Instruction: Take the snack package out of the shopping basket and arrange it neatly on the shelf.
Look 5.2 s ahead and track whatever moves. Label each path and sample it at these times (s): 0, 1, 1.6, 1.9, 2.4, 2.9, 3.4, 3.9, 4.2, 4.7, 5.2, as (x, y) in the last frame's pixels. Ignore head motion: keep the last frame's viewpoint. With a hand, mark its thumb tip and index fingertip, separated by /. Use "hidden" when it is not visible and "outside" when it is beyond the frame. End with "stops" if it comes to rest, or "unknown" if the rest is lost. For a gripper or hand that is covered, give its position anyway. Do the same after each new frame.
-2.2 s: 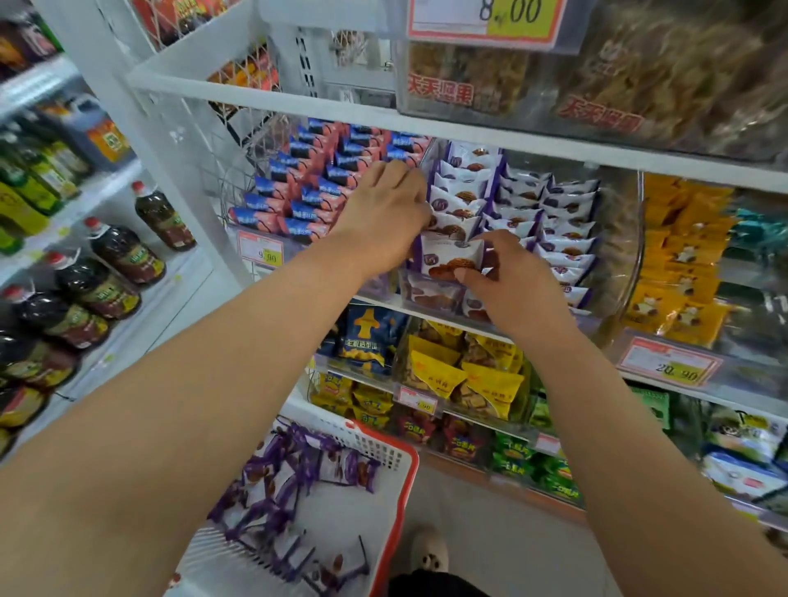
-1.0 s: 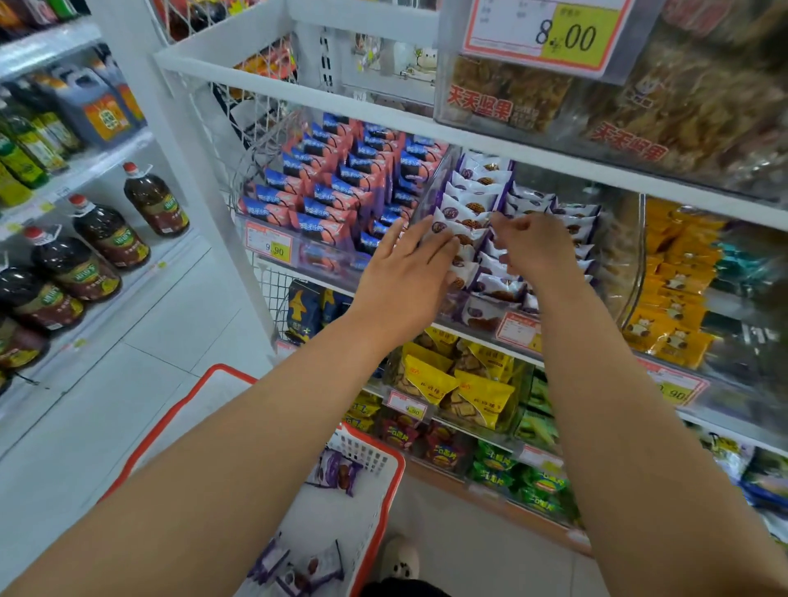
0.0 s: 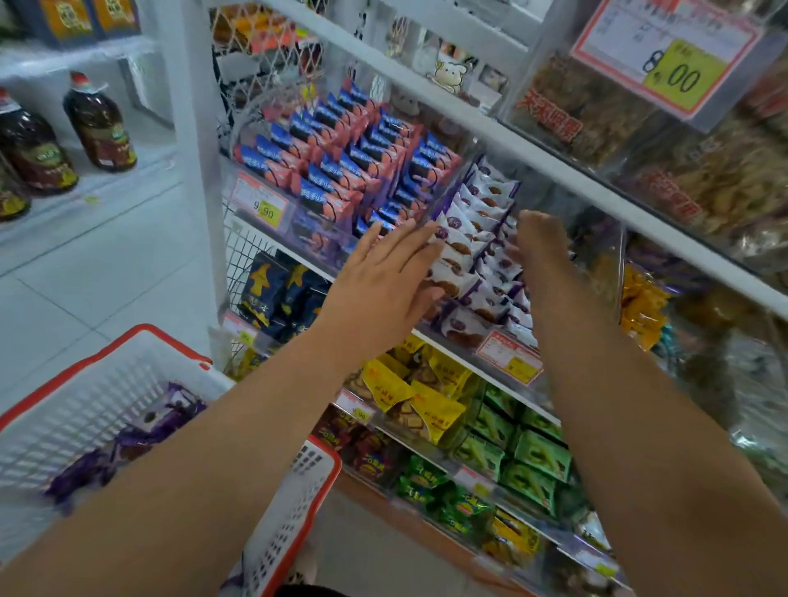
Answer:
purple and white snack packet: hidden hidden (174, 575) (170, 567) (176, 477) (251, 401) (375, 384) (479, 304) (514, 282) (541, 212) (534, 212)
left hand: (437, 283)/(433, 240) (367, 305)/(381, 290) (111, 486)/(127, 478) (97, 508)/(116, 497) (147, 467)/(162, 451) (250, 376)/(267, 380) (389, 364)/(396, 337) (465, 305)/(464, 251) (447, 297)/(449, 247) (437, 308)/(441, 249) (424, 303)/(439, 249)
right hand: (515, 217)/(504, 223) (425, 304)/(422, 282) (186, 572)/(192, 568) (145, 574)/(167, 562) (178, 497)/(198, 463) (292, 439)/(255, 426) (398, 379)/(406, 340) (470, 316)/(482, 312) (510, 291)/(521, 306) (537, 214)/(552, 222) (531, 216)/(559, 223)

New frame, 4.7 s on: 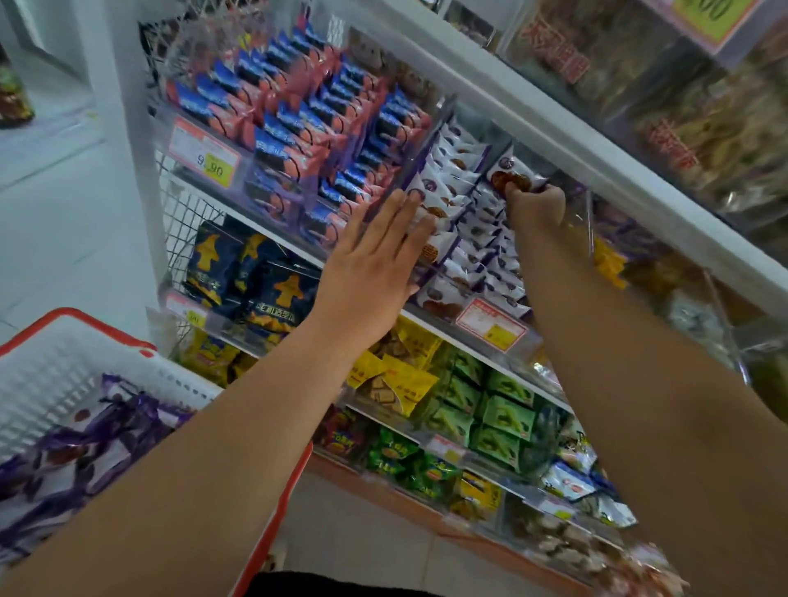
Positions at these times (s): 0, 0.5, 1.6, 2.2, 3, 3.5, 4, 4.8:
purple and white snack packet: hidden hidden hidden (122, 564) (128, 498) (222, 420) (426, 306) (497, 184)
left hand: (413, 277)/(418, 213) (400, 272)/(415, 212) (391, 262)/(407, 221) (8, 500)/(25, 470) (41, 480)/(59, 465) (201, 402)/(214, 376) (410, 311)/(411, 290) (436, 253)/(422, 169)
right hand: (510, 178)/(523, 187) (502, 181)/(528, 189) (475, 209)/(479, 208) (139, 575)/(146, 563) (119, 525)/(126, 500) (257, 399)/(256, 371) (421, 324)/(431, 319) (495, 186)/(509, 189)

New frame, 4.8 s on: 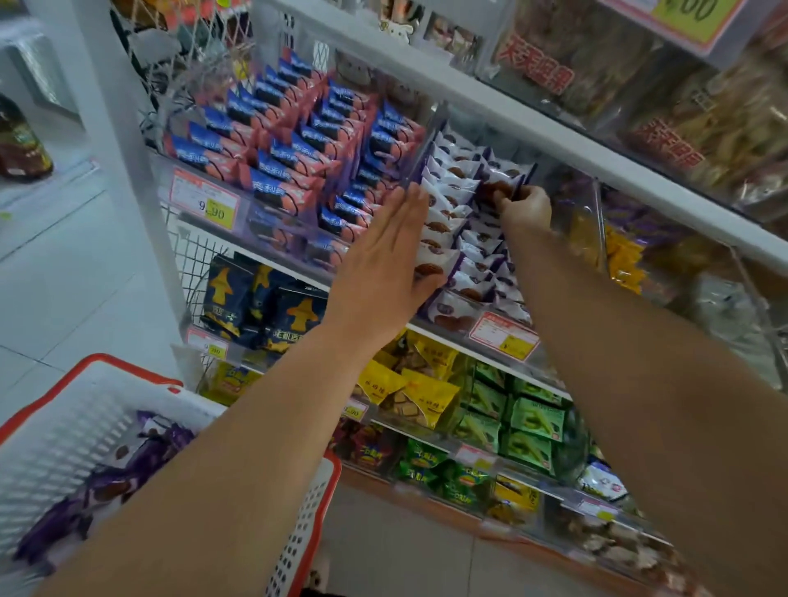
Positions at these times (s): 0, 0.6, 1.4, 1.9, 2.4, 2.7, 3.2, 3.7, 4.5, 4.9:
purple and white snack packet: outside outside outside outside outside outside outside (183, 596) (277, 441) (453, 353)
left hand: (441, 270)/(417, 189) (440, 272)/(416, 193) (440, 266)/(422, 186) (190, 423)/(196, 399) (131, 496)/(142, 471) (122, 519)/(136, 491) (126, 517)/(139, 493) (114, 527)/(125, 507) (261, 455)/(259, 411) (425, 361)/(436, 310)
right hand: (497, 189)/(511, 189) (502, 195)/(518, 202) (491, 229)/(497, 222) (253, 481)/(252, 476) (205, 595)/(223, 554) outside/(233, 576) outside outside/(204, 571) (290, 449)/(303, 426) (445, 359)/(459, 347)

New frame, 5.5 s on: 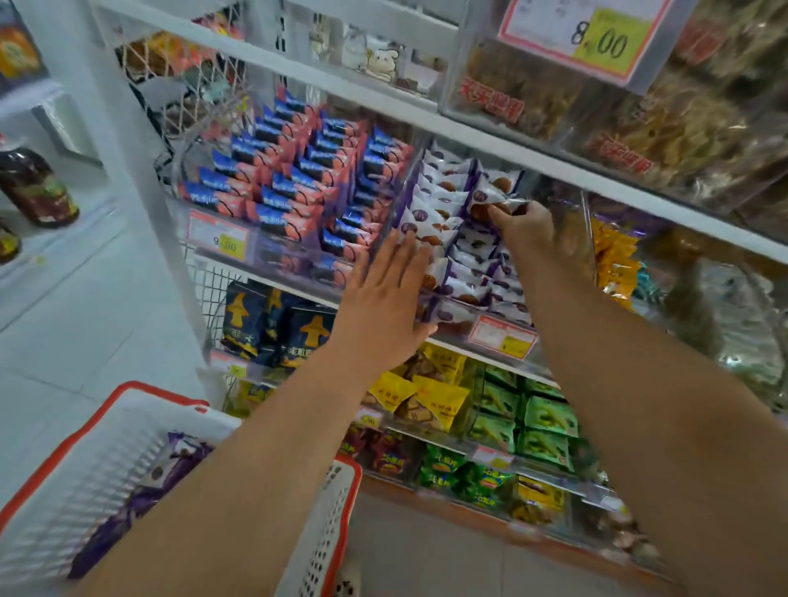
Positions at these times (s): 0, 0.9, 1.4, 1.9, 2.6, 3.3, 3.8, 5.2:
purple and white snack packet: hidden hidden hidden hidden (189, 591) (190, 558) (231, 442) (490, 217)
left hand: (434, 318)/(422, 242) (439, 322)/(420, 233) (432, 316)/(426, 236) (325, 356)/(332, 326) (102, 566)/(116, 543) (113, 535)/(128, 513) (216, 457)/(226, 442) (426, 304)/(390, 219)
right hand: (489, 203)/(504, 211) (487, 210)/(495, 222) (491, 218)/(502, 225) (363, 364)/(367, 355) outside/(197, 576) (176, 567)/(187, 563) (242, 454)/(258, 426) (491, 217)/(519, 217)

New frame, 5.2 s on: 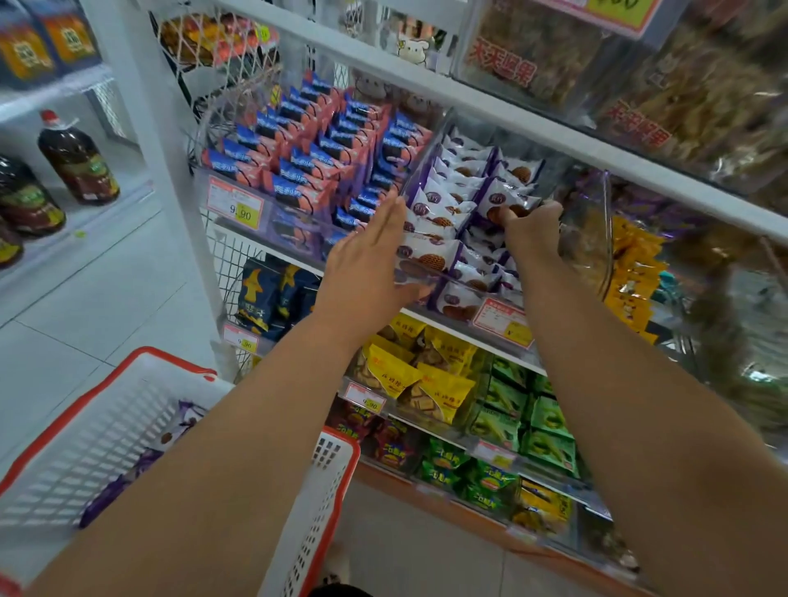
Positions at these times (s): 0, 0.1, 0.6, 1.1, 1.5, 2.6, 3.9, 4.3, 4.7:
purple and white snack packet: hidden hidden hidden hidden hidden (157, 471) (525, 221) (504, 216) (499, 221)
left hand: (430, 283)/(399, 195) (428, 285)/(398, 195) (425, 286)/(399, 193) (419, 290)/(400, 206) (225, 387)/(233, 382) (76, 493)/(104, 453) (432, 301)/(423, 229) (425, 303)/(413, 228) (423, 297)/(406, 222)
right hand: (505, 205)/(535, 207) (505, 205)/(534, 206) (497, 202)/(532, 208) (494, 237)/(511, 226) (264, 423)/(265, 419) (153, 495)/(155, 470) (517, 222)/(533, 226) (503, 218)/(508, 223) (499, 224)/(517, 225)

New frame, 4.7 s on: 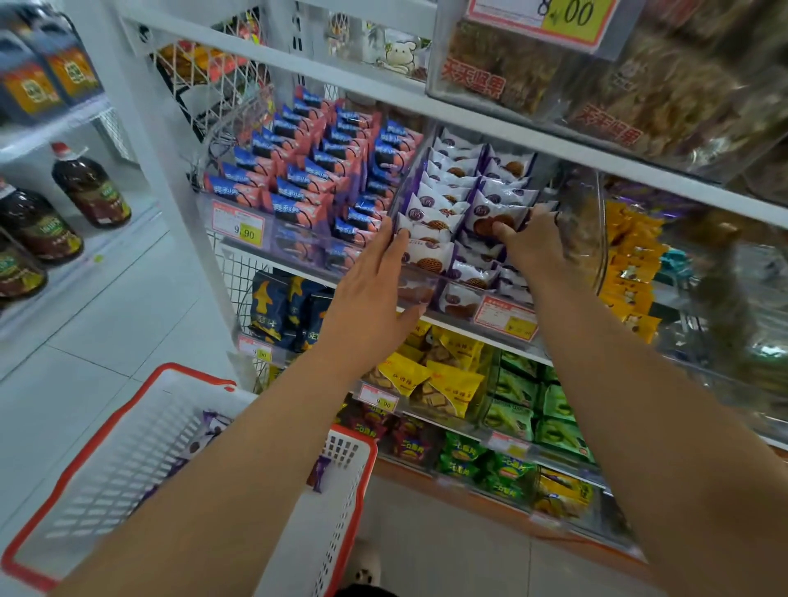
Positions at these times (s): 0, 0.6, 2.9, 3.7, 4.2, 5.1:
purple and white snack packet: hidden hidden hidden hidden (194, 529) (310, 393)
left hand: (423, 300)/(401, 229) (425, 299)/(403, 227) (471, 248)/(468, 217) (145, 468)/(157, 448) (111, 494)/(122, 477) (282, 394)/(295, 377)
right hand: (494, 221)/(513, 220) (495, 223)/(509, 217) (548, 194)/(532, 192) (224, 524)/(227, 527) (182, 548)/(195, 527) (306, 400)/(317, 386)

